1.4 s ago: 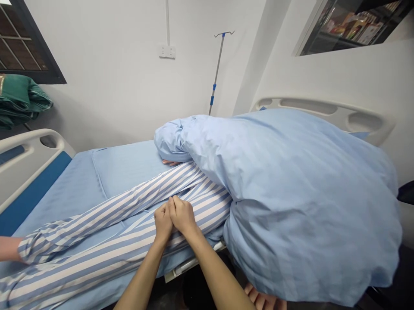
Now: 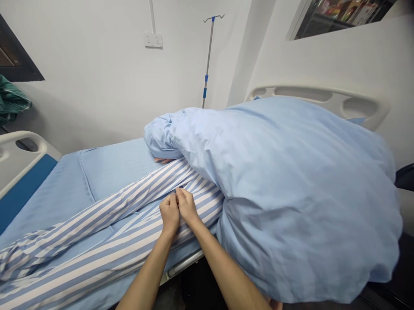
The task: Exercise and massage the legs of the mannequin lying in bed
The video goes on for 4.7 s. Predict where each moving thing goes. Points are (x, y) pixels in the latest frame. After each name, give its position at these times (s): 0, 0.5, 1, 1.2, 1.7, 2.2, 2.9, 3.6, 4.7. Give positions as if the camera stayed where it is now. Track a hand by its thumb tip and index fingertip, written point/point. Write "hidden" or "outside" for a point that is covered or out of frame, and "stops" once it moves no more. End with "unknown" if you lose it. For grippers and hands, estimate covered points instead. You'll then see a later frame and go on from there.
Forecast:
left hand: (175, 194)/(176, 206) (180, 190)/(181, 202) (185, 189)/(188, 202) (187, 187)/(187, 200) (193, 184)/(196, 195) (200, 181)/(203, 193) (109, 220)/(104, 237) (20, 269)/(7, 290) outside/(16, 277)
right hand: (178, 188)/(179, 199) (186, 186)/(188, 197) (189, 183)/(191, 194) (193, 183)/(195, 194) (195, 181)/(197, 190) (204, 178)/(199, 185) (202, 185)/(204, 193) (149, 200)/(155, 208) (4, 268)/(2, 285)

